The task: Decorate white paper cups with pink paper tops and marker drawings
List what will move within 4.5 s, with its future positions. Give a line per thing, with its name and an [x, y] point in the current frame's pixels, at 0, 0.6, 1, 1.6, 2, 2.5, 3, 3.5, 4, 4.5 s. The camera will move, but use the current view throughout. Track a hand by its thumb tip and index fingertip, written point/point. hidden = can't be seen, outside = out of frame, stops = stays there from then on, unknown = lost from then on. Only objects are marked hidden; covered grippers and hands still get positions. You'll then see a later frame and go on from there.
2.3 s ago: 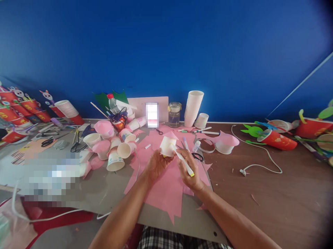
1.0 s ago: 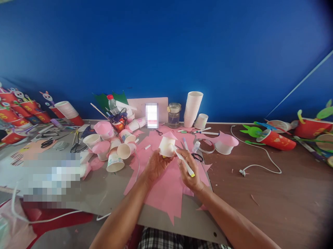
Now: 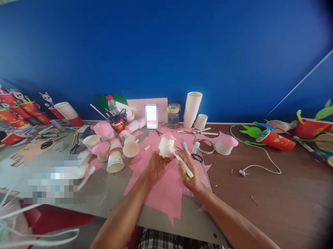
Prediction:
left hand: [161, 148]/[167, 147] [160, 148]/[167, 148] [163, 149]/[169, 147] [165, 152]/[169, 146] stops

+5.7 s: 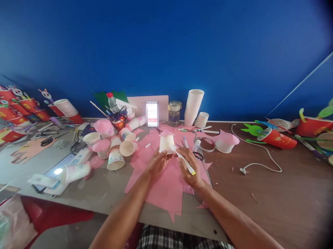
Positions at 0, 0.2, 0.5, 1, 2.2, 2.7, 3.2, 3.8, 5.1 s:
white marker with yellow end: [186, 163] [186, 163] [185, 162] [184, 164] [186, 158] [176, 166] [183, 169] [188, 163] [188, 163]
left hand: [167, 150]/[169, 145] [167, 150]/[170, 146] [167, 150]/[170, 145] [167, 150]/[169, 143] [163, 147]/[168, 148] [159, 146]/[168, 147] [160, 146]/[168, 143] [164, 149]/[170, 144] [165, 149]/[169, 143]
right hand: [180, 159]/[175, 152] [180, 158]/[175, 151] [180, 158]/[175, 151] [179, 160]/[173, 153] [180, 158]/[178, 145] [170, 167]/[165, 153] [175, 167]/[171, 154] [181, 159]/[177, 151] [181, 158]/[176, 152]

